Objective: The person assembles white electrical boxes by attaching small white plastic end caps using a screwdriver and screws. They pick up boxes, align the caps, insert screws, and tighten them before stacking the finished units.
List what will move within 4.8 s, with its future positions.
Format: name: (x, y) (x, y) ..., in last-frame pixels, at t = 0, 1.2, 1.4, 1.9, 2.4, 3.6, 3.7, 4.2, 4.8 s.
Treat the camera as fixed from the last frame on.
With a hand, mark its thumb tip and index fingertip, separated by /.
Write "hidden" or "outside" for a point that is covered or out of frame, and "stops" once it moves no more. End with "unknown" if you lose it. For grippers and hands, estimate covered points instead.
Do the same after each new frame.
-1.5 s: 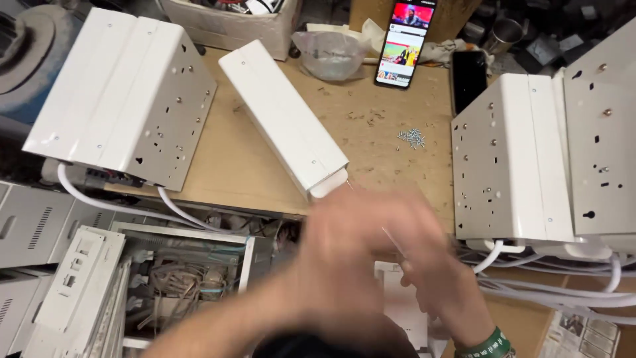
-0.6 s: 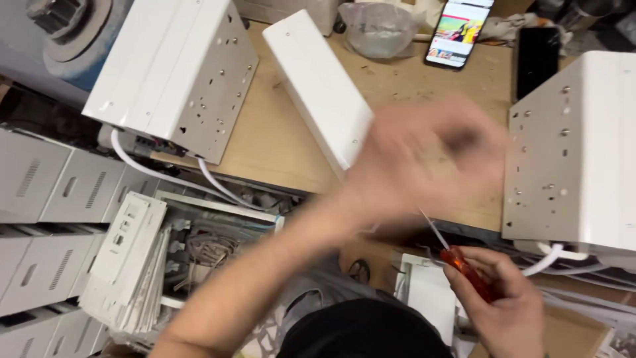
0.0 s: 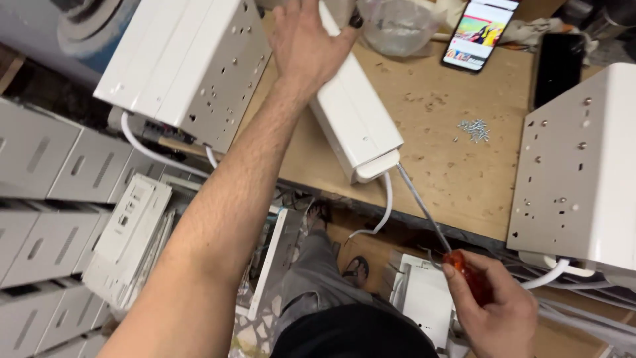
right hand: (450, 270)/(460, 257) (461, 258)/(450, 265) (453, 264)/(456, 261) (453, 267)/(461, 254) (452, 264)/(465, 253) (455, 266)/(452, 268) (450, 268)/(449, 260) (448, 263)/(460, 254) (458, 258)/(447, 265)

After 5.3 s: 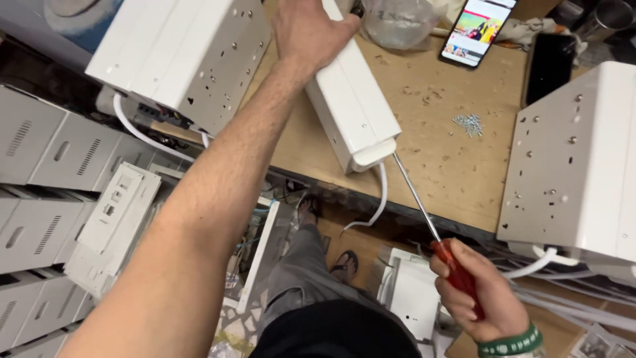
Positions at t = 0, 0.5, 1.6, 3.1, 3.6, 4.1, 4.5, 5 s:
red-handled screwdriver: (437, 239) (436, 240) (428, 235) (394, 251) (391, 248) (393, 249) (438, 195) (386, 101)
right hand: (453, 249)/(442, 260) (453, 251)/(442, 256) (431, 251)/(440, 241) (393, 263)/(410, 251) (399, 263)/(398, 258) (397, 264)/(396, 258) (435, 216)/(450, 205) (384, 166)/(381, 169)

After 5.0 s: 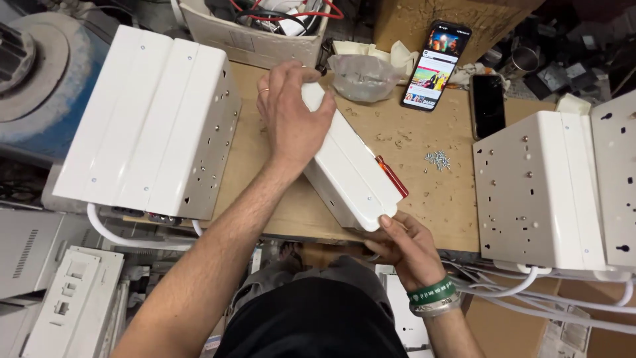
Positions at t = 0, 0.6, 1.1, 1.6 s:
white electrical box with cable: (343, 159) (345, 161) (335, 159) (320, 144)
left hand: (328, 97)/(314, 77) (329, 101)/(316, 81) (312, 104)/(272, 79) (266, 253)/(260, 250)
right hand: (387, 218)/(380, 218) (391, 221)/(381, 214) (352, 235)/(384, 166) (330, 220)/(366, 173)

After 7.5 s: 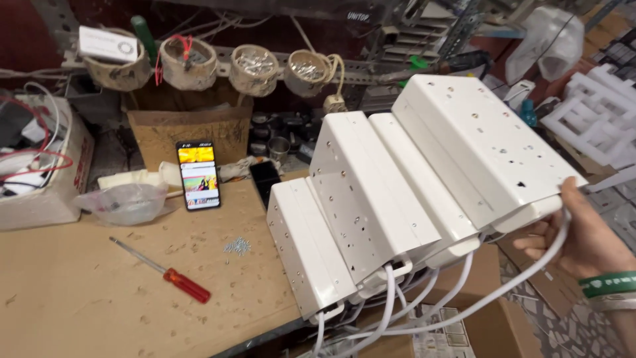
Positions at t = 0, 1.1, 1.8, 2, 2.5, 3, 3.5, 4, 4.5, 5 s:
white electrical box with cable: hidden outside (7, 308) (6, 305) outside (39, 301) stops
white plastic end cap: hidden hidden hidden hidden hidden hidden (87, 181) (99, 162) outside outside

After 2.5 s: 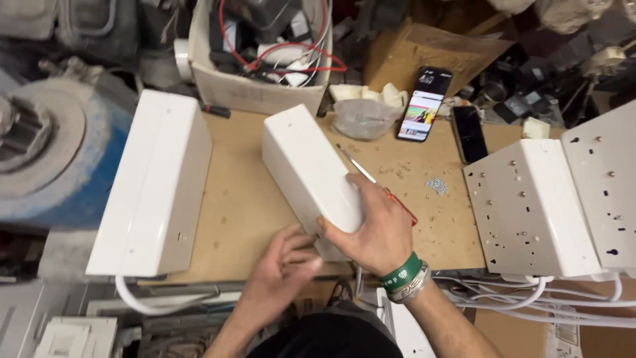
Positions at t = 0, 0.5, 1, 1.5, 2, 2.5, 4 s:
white electrical box with cable: (313, 179) (331, 172) stops
white plastic end cap: hidden hidden (356, 73) (362, 56) (403, 255) (391, 288) (395, 339)
left hand: (317, 267)/(303, 228) (340, 262)/(316, 211) (326, 236)/(309, 206) (304, 250)/(285, 229) (395, 278)/(388, 237) (389, 302)/(384, 269) (403, 288)/(405, 294)
right hand: (321, 222)/(348, 178) (370, 168)/(373, 146) (367, 72)/(367, 67) (372, 61)/(368, 67) (449, 242)/(438, 249) (447, 202)/(446, 198) (436, 282)/(436, 271)

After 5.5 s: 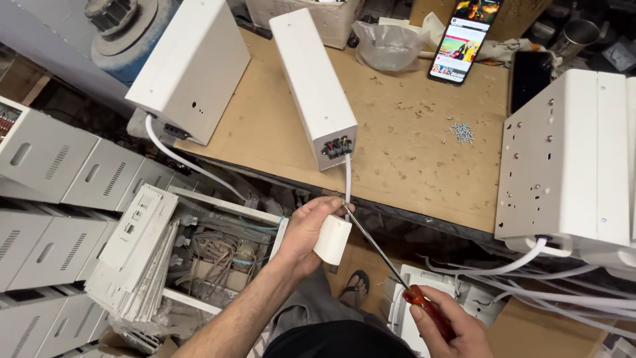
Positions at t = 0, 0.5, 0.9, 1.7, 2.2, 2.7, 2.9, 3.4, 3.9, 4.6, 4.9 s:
red-handled screwdriver: (402, 283) (416, 288) (423, 276) (427, 259) (408, 283) (413, 268) (405, 257) (394, 229) (393, 228) (400, 236) (386, 230)
white electrical box with cable: (313, 87) (313, 87) (313, 87) (313, 87) (313, 87) (313, 87) (313, 87) (313, 87) (313, 87) (329, 105) (329, 105)
white plastic end cap: (333, 240) (342, 252) (352, 297) (336, 202) (355, 184) (359, 182) (362, 179) (345, 153) (341, 157) stops
small metal screw: (345, 206) (352, 210) (377, 190) (414, 165) (381, 197) (377, 192) (376, 187) hidden hidden hidden hidden
left hand: (336, 202)/(343, 203) (346, 209)/(353, 209) (348, 261)/(354, 246) (328, 205)/(349, 198) (344, 182)/(353, 181) (351, 187)/(349, 176) (354, 185)/(348, 177) (348, 160)/(348, 165) (334, 179)/(338, 183) (339, 44)/(306, 10) (333, 47)/(308, 14)
right hand: (416, 310)/(418, 291) (426, 309)/(430, 290) (429, 297)/(427, 283) (434, 290)/(430, 277) (418, 314)/(424, 301) (420, 299)/(435, 282) (410, 283)/(426, 268) (397, 252)/(409, 237) (398, 252)/(410, 243) (416, 252)/(410, 255) (405, 244)/(401, 250)

